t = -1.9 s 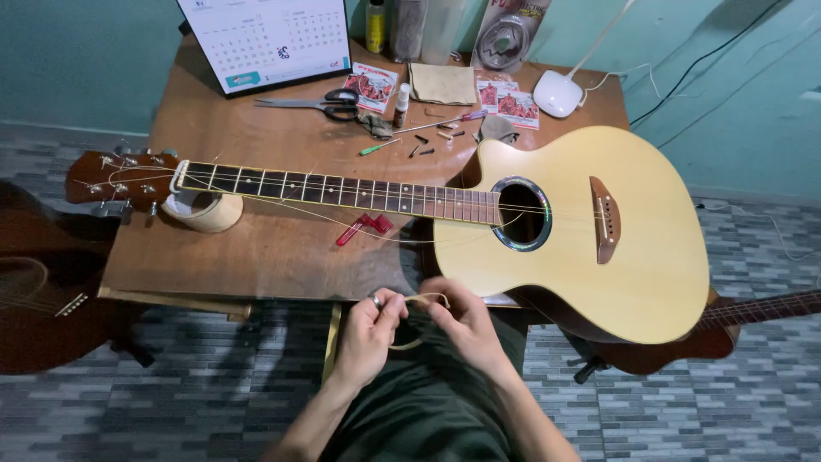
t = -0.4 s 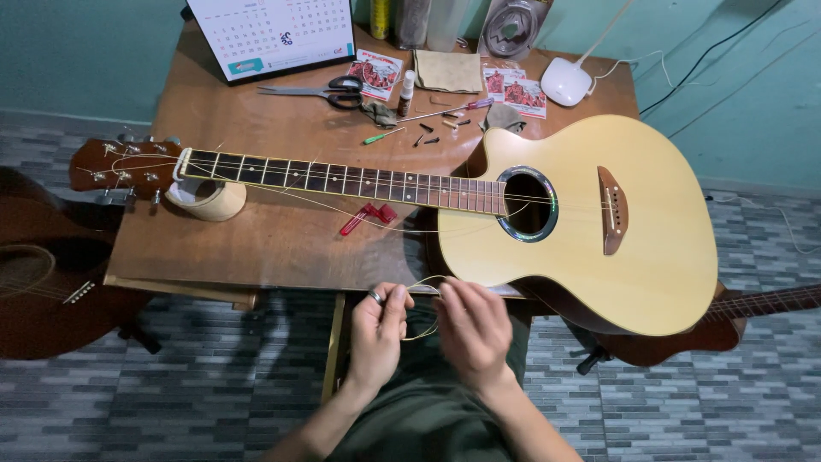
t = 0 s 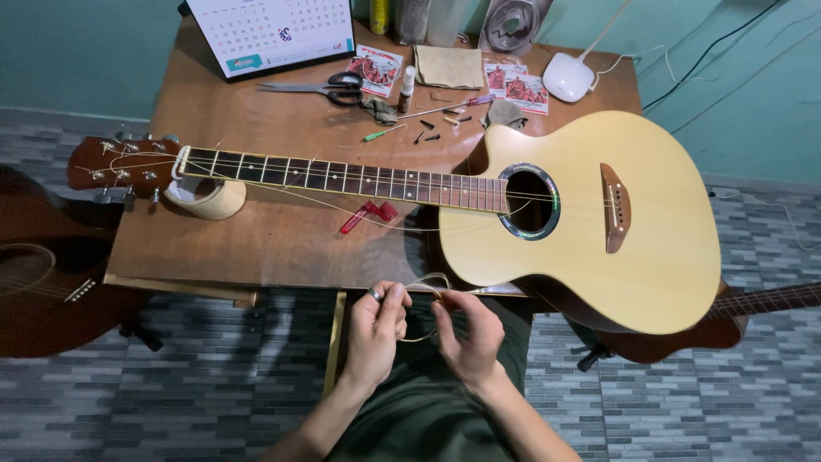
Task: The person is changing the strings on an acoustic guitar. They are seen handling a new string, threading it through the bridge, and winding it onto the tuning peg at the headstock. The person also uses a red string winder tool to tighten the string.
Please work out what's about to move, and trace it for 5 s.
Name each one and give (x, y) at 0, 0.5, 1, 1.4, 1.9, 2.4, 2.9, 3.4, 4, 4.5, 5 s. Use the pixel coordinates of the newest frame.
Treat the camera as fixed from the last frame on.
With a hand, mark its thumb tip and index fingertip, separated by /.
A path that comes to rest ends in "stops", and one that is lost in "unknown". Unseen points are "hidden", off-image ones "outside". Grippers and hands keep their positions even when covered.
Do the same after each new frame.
coiled bronze guitar string: (419, 309) (416, 317) (435, 321) (438, 326) (437, 355) (440, 296) (433, 297) (427, 319) (443, 320) (436, 335) (449, 331)
left hand: (400, 289)/(407, 310) (401, 290)/(407, 312) (421, 301)/(427, 320) (439, 313)/(445, 326) (438, 330)/(435, 354) (405, 279)/(419, 296) (382, 272)/(400, 256) (434, 302)/(429, 282) (410, 301)/(409, 249) (430, 297)/(437, 325) (445, 313)/(452, 284)
right hand: (435, 304)/(445, 291) (430, 306)/(422, 313) (461, 295)/(448, 302) (456, 305)/(446, 309) (449, 347)/(437, 355) (480, 313)/(474, 288) (460, 296)/(456, 278) (444, 311)/(434, 297) (472, 298)/(457, 294) (458, 314)/(447, 308) (460, 301)/(454, 297)

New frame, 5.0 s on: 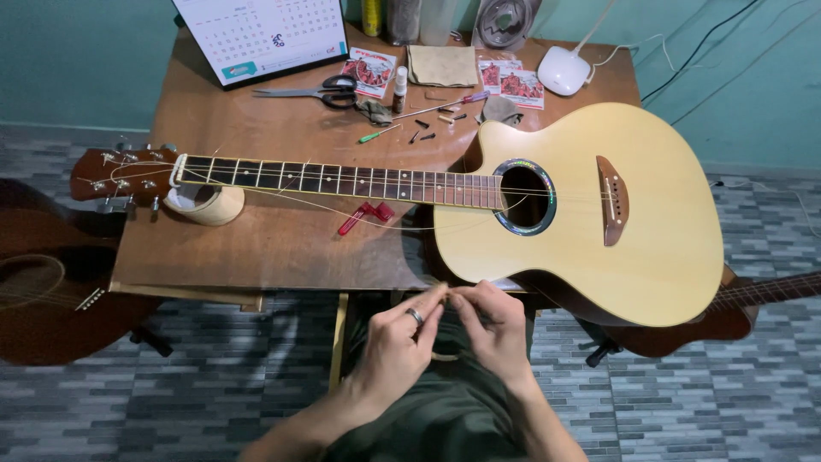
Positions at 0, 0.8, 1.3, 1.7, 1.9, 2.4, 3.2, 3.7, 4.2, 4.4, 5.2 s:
left hand: (439, 311)/(445, 282) (445, 321)/(427, 334) (445, 327)/(458, 304) (444, 320)/(439, 311) (427, 302)/(426, 304) (437, 322)/(442, 332) (436, 301)/(429, 298) (427, 312)/(436, 306) (434, 302)/(426, 305) (432, 314)/(427, 320) (430, 304)/(430, 308)
right hand: (454, 299)/(448, 295) (443, 314)/(445, 323) (471, 300)/(463, 310) (470, 301)/(464, 310) (448, 305)/(441, 308) (453, 318)/(456, 329) (447, 306)/(453, 320) (450, 319)/(450, 332) (445, 303)/(444, 315) (439, 312)/(439, 324) (442, 310)/(445, 323)

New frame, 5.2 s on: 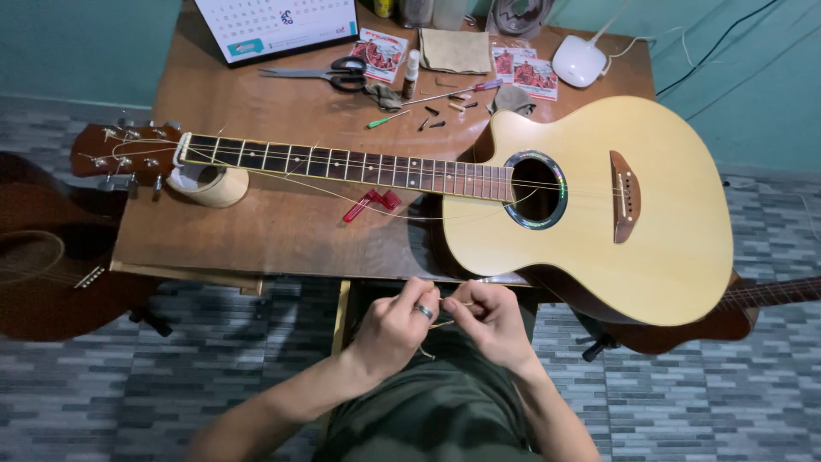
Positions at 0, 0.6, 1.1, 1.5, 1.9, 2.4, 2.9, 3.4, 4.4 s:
coiled bronze guitar string: (437, 325) (423, 334) (432, 329) (441, 313) (439, 336) (440, 361) (443, 377) (445, 383) (433, 318)
left hand: (435, 294)/(435, 297) (436, 316)/(441, 319) (435, 324)/(437, 312) (428, 304)/(432, 292) (439, 308)/(450, 327) (438, 356)/(450, 359) (436, 369)/(448, 379) (441, 376)/(449, 375) (433, 286)/(428, 289)
right hand: (446, 300)/(449, 313) (445, 308)/(451, 319) (441, 316)/(443, 320) (452, 301)/(454, 309) (451, 320)/(448, 323) (464, 348)/(462, 349) (465, 366)/(458, 362) (469, 370)/(460, 368) (453, 297)/(456, 311)

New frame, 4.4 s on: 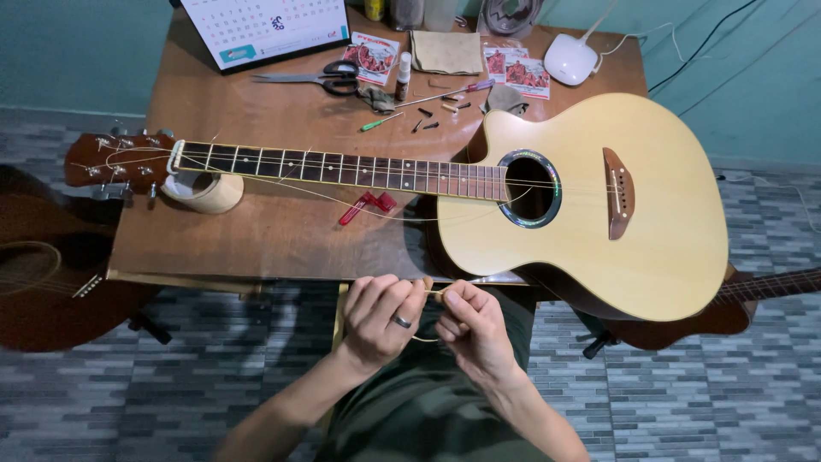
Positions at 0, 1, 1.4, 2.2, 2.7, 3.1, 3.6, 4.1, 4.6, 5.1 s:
coiled bronze guitar string: (428, 316) (413, 297) (412, 303) (405, 312) (394, 313) (399, 325) (404, 313) (405, 312) (401, 316) (402, 336)
left hand: (426, 283)/(422, 286) (390, 276)/(393, 268) (403, 286)/(416, 298) (398, 287)/(404, 290) (393, 293)/(396, 299) (399, 295)/(401, 303) (404, 293)/(414, 289) (404, 294)/(404, 297) (406, 298)/(409, 304) (419, 303)/(419, 304)
right hand: (448, 295)/(452, 309) (445, 278)/(435, 281) (436, 279)/(435, 260) (420, 286)/(405, 282) (409, 291)/(412, 290) (409, 299)/(407, 292) (419, 303)/(414, 293) (406, 317)/(413, 292) (413, 299)/(407, 302) (425, 306)/(418, 308)

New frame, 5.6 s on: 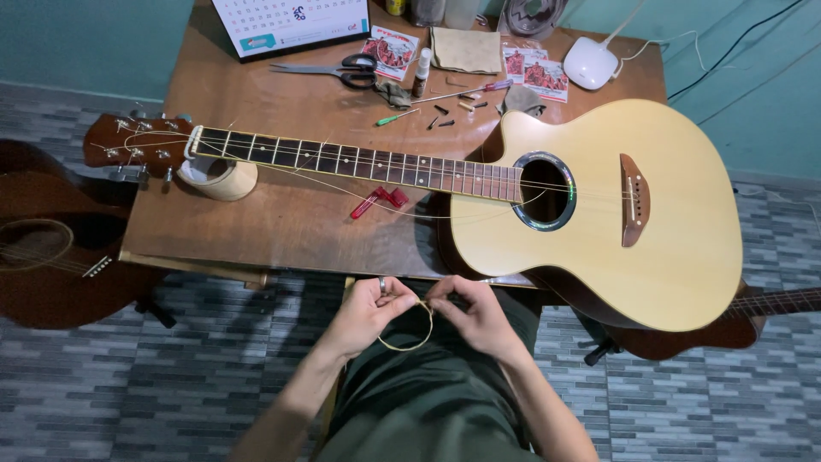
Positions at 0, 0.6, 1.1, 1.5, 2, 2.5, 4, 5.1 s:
coiled bronze guitar string: (405, 323) (416, 309) (417, 318) (419, 316) (389, 302) (311, 149) (315, 114) (315, 114)
long loose bronze guitar string: (353, 194) (353, 194) (353, 194) (353, 194) (353, 194) (353, 194) (350, 174) (340, 198)
left hand: (417, 295)/(419, 295) (416, 293)/(419, 293) (421, 295)/(423, 295) (423, 291)/(427, 294) (386, 273)/(381, 278) (314, 163)/(308, 153) (273, 168)/(270, 167) (265, 227)/(260, 257)
right hand: (428, 305)/(429, 302) (430, 293)/(425, 291) (439, 303)/(431, 299) (444, 302)/(441, 317) (411, 288)/(399, 286) (395, 319)/(389, 313) (436, 222)/(426, 207) (419, 194)/(425, 188)

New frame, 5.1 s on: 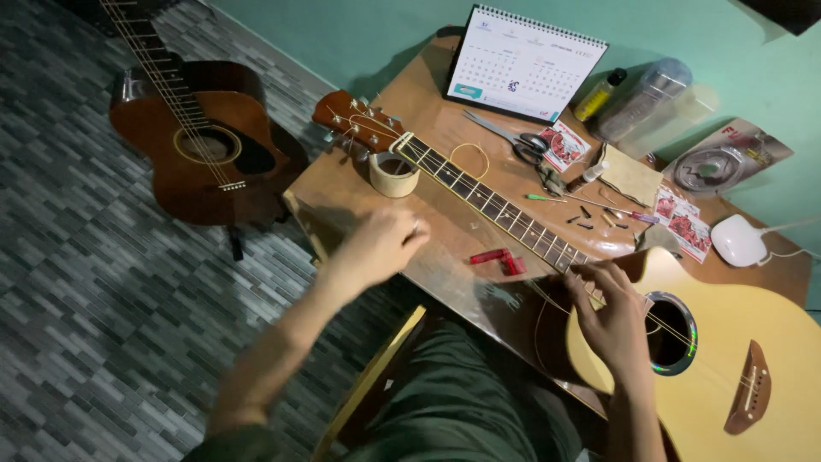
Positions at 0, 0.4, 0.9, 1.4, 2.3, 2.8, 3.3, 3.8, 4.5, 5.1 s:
long loose bronze guitar string: (494, 244) (484, 235) (464, 212) (463, 203) (497, 223) (498, 225) (476, 201) (448, 114) (354, 293) (349, 167)
left hand: (424, 235)/(407, 255) (360, 263)/(361, 258) (351, 231)/(359, 228) (372, 97)/(373, 98) (370, 92)/(369, 91) (333, 99)/(342, 98) (350, 134)/(346, 125) (361, 119)/(360, 111) (376, 172)/(373, 171) (345, 132)/(346, 121)
right hand: (568, 277)/(568, 274) (404, 212)/(414, 212) (376, 157)/(365, 152) (424, 163)/(428, 170) (546, 37)/(543, 41) (547, 160)/(555, 152) (474, 208)/(469, 204) (424, 102)/(416, 109) (352, 147)/(365, 148) (352, 140)/(345, 137)

